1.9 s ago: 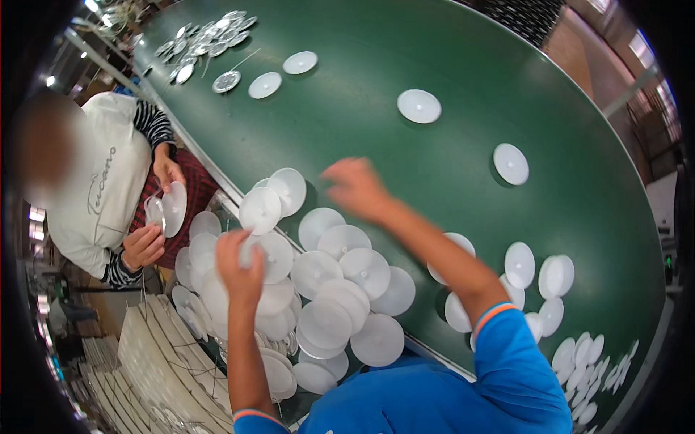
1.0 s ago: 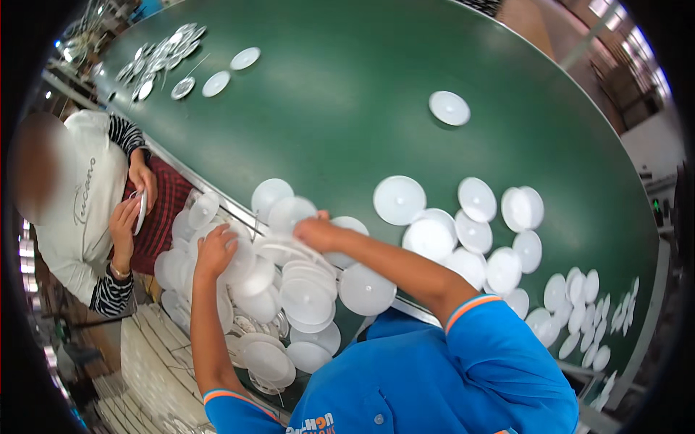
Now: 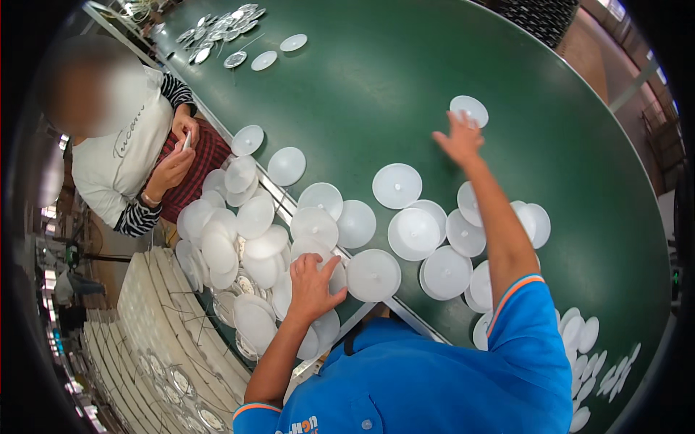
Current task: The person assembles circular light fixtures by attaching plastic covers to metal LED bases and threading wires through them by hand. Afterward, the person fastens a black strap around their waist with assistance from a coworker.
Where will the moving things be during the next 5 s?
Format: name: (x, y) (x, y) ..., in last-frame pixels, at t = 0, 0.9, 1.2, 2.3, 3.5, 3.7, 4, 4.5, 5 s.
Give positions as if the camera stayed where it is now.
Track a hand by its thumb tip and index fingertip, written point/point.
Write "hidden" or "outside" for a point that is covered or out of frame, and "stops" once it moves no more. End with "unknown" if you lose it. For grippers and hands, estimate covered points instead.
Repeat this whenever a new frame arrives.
frosted round plastic cover: (468, 112) (349, 186) (347, 179) (333, 211) hidden hidden hidden hidden hidden
stack of frosted plastic covers: (317, 271) (310, 292) stops
left hand: (343, 289)/(338, 260) (261, 159)/(253, 143) (255, 149)/(251, 144) (319, 196)/(322, 194) (229, 327)/(226, 320) (241, 339)/(240, 331) (245, 343)/(244, 337) (267, 342)/(266, 333) (266, 339)/(266, 332)
right hand: (437, 138)/(449, 115) (378, 204)/(380, 178) (380, 198)/(373, 173) (359, 204)/(350, 179) (296, 232)/(272, 224) (266, 285)/(261, 284) (257, 299)/(259, 297) (266, 302)/(267, 299) (253, 298)/(251, 294)

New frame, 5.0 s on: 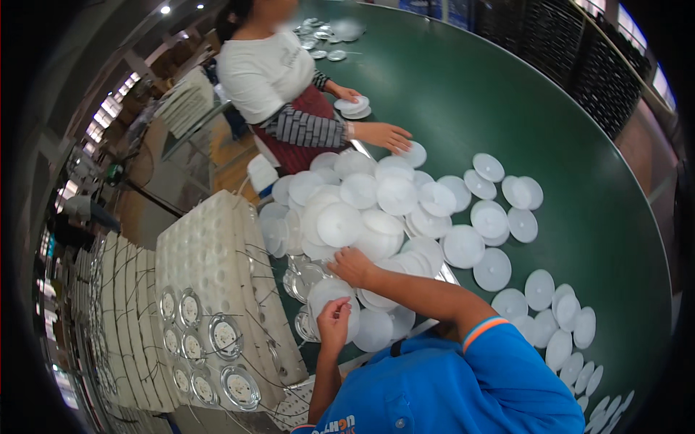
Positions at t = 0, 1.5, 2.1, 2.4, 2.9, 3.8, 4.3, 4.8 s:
round metal LED base with wires: (311, 279) (472, 327) (531, 293) (559, 283) (559, 300) (553, 306) (531, 321) (507, 355)
frosted round plastic cover: (489, 218) (489, 218) (489, 218) (489, 218) (502, 210) (548, 288) (524, 330) (500, 365)
left hand: (347, 307)/(349, 299) (454, 302)/(457, 313) (499, 244)/(490, 252) (459, 214)/(448, 205) (460, 204)/(455, 205) (480, 276)/(480, 277) (440, 294)/(479, 293) (421, 313)/(469, 311)
right hand: (339, 271)/(337, 267) (454, 336)/(451, 307) (514, 307)/(512, 305) (543, 292)/(539, 285) (547, 308)/(540, 300) (541, 307)/(527, 298) (522, 312)/(505, 305) (491, 349)/(493, 344)

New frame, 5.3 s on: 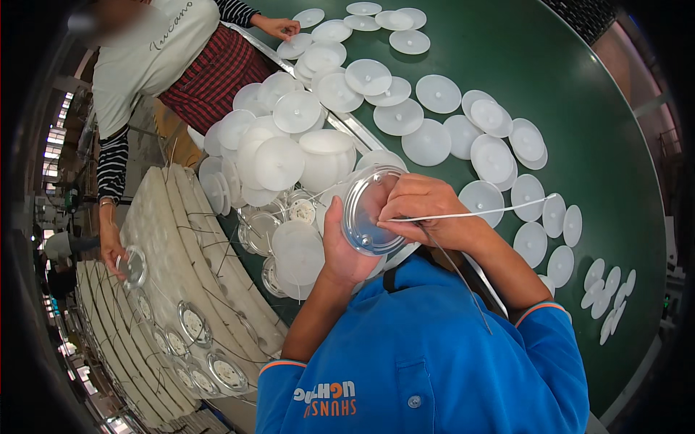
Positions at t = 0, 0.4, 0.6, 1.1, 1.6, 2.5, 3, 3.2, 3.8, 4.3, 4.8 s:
round metal LED base with wires: (375, 209) (379, 230) (379, 242) (379, 271) (365, 264) (398, 263) (548, 96) (544, 86) stops
round metal LED base with wires: (264, 230) (264, 230) (264, 230) (264, 230) (264, 230) (264, 230) (264, 230) (264, 230) (277, 246) (307, 294) (441, 329)
frosted round plastic cover: (370, 212) (376, 231) (376, 241) (376, 266) (365, 263) (401, 258) (547, 96) hidden hidden hidden hidden
left hand: (329, 194)/(385, 175) (334, 212)/(390, 188) (336, 223)/(392, 196) (336, 249)/(393, 221) (319, 232)/(379, 222) (375, 233)/(383, 228) (353, 228)/(354, 223) (305, 251)/(299, 251) (292, 255)/(270, 243) (263, 296)/(273, 293) (414, 320)/(413, 327)
right hand: (389, 226)/(392, 218) (395, 247)/(398, 239) (391, 255)/(397, 248) (388, 278)/(400, 272) (406, 263)/(392, 230) (414, 251)/(410, 243) (557, 99)/(549, 100) (536, 128)/(529, 126) (376, 279)/(372, 272) (345, 343)/(336, 333) (456, 323)/(428, 320)

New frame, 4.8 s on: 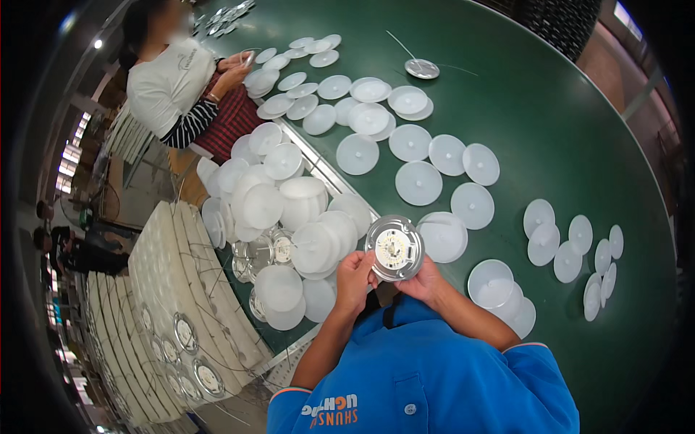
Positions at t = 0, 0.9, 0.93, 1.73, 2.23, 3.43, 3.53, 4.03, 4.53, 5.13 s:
round metal LED base with wires: (394, 248) (482, 224) (481, 226) (410, 256) (333, 306) (349, 344) (348, 341) (361, 336) (487, 100) (474, 83)
round metal LED base with wires: hidden hidden hidden (262, 266) (262, 266) (262, 266) (262, 266) (262, 266) (264, 272) (225, 271)
frosted round plastic cover: (418, 182) (395, 181) (396, 183) (368, 239) (330, 309) (345, 331) (343, 326) (369, 326) (489, 100) hidden
left hand: (369, 251)/(372, 261) (378, 186)/(373, 183) (376, 188)/(374, 184) unknown
right hand: (405, 240)/(380, 244) (476, 221)/(460, 213) (477, 220)/(461, 213) (415, 237)/(393, 234) (351, 301)/(353, 294) (361, 305)/(368, 305) (363, 293)/(364, 295) (386, 297)/(389, 286) (494, 104)/(494, 112) (388, 269)/(386, 269)

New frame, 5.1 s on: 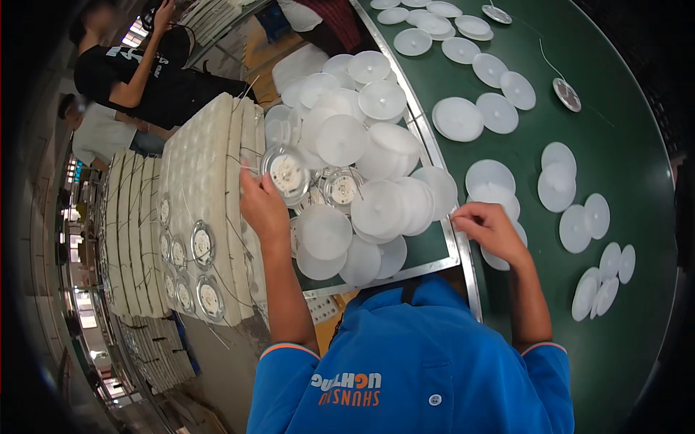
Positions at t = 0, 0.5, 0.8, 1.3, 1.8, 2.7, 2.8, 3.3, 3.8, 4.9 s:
round metal LED base with wires: (286, 174) (467, 252) (497, 267) (503, 272) (530, 274) (514, 292) (511, 294) (479, 321) (464, 323) (454, 321)
frosted round plastic cover: (503, 248) (503, 248) (503, 248) (503, 248) (492, 212) (494, 301) (487, 310) (460, 319) (460, 354) (463, 355)
left hand: (265, 178)/(252, 165) (455, 227)/(434, 195) (487, 242)/(479, 213) (500, 246)/(498, 222) (480, 199)/(505, 187) (477, 270)/(493, 250) (470, 258)/(496, 259) (436, 260)/(482, 264) (442, 321)/(489, 283) (433, 329)/(483, 280)
right hand: (461, 218)/(456, 218) (479, 264)/(466, 243) (507, 280)/(493, 253) (509, 269)/(504, 255) (541, 272)/(532, 258) (531, 286)/(518, 270) (530, 287)/(515, 271) (482, 327)/(487, 325) (460, 336)/(465, 337) (451, 339)/(458, 340)

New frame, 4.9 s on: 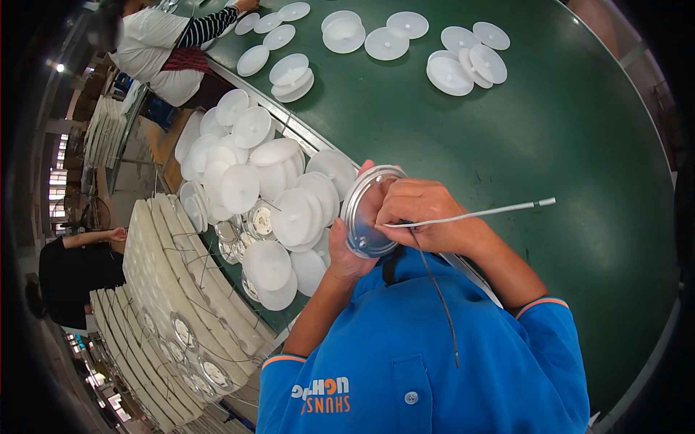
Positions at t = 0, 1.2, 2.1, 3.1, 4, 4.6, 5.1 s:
round metal LED base with wires: (372, 212) (367, 184) (369, 175) (359, 160) (385, 143) (445, 17) (443, 18)
frosted round plastic cover: (369, 213) (367, 182) (369, 172) (358, 156) (384, 136) (443, 16) hidden
cluster of frosted plastic covers: (465, 65) (465, 65) (465, 65) (465, 65) (465, 65) (344, 1) (336, 26)
left hand: (330, 218)/(371, 163) (311, 175)/(371, 153) (332, 143)/(346, 148) (336, 137)/(337, 144) (371, 118)/(374, 121) (359, 32)/(336, 17) (347, 63)/(320, 54)
right hand: (386, 229)/(388, 222) (404, 158)/(397, 138) (392, 158)/(389, 136) (386, 150)/(378, 130) (398, 117)/(388, 111) (435, 14)/(430, 0) (353, 56)/(356, 50)

